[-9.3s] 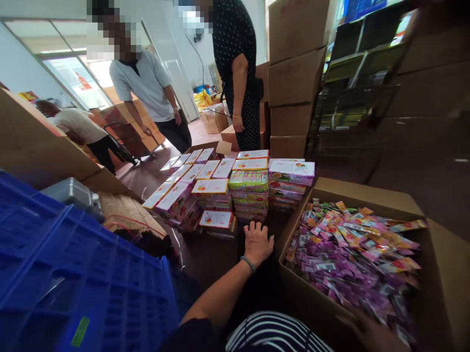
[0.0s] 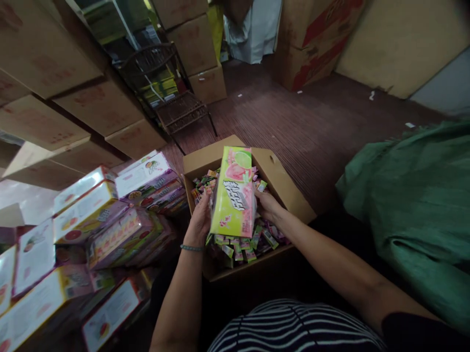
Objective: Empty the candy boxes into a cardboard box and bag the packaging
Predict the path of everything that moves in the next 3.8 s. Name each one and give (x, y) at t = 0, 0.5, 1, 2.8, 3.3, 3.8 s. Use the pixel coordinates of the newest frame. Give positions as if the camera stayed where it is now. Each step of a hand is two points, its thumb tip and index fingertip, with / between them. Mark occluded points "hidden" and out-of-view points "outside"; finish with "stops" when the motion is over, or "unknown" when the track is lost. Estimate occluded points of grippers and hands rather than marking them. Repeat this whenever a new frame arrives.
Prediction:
green and pink lime candy box: (234, 192) (226, 178) (187, 205) hidden (236, 184) hidden
right hand: (247, 184)/(247, 188) (241, 179)/(240, 183) (207, 177)/(213, 182) (213, 200)/(211, 189) (259, 236)/(257, 172) unknown

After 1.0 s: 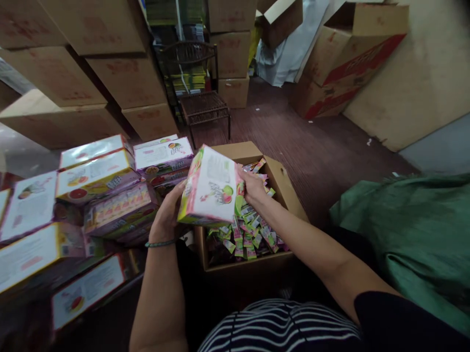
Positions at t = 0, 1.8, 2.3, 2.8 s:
green and pink lime candy box: (211, 188) hidden (286, 171) hidden
right hand: (235, 168)/(236, 174) (219, 196)/(220, 185) (305, 213)/(294, 169) unknown

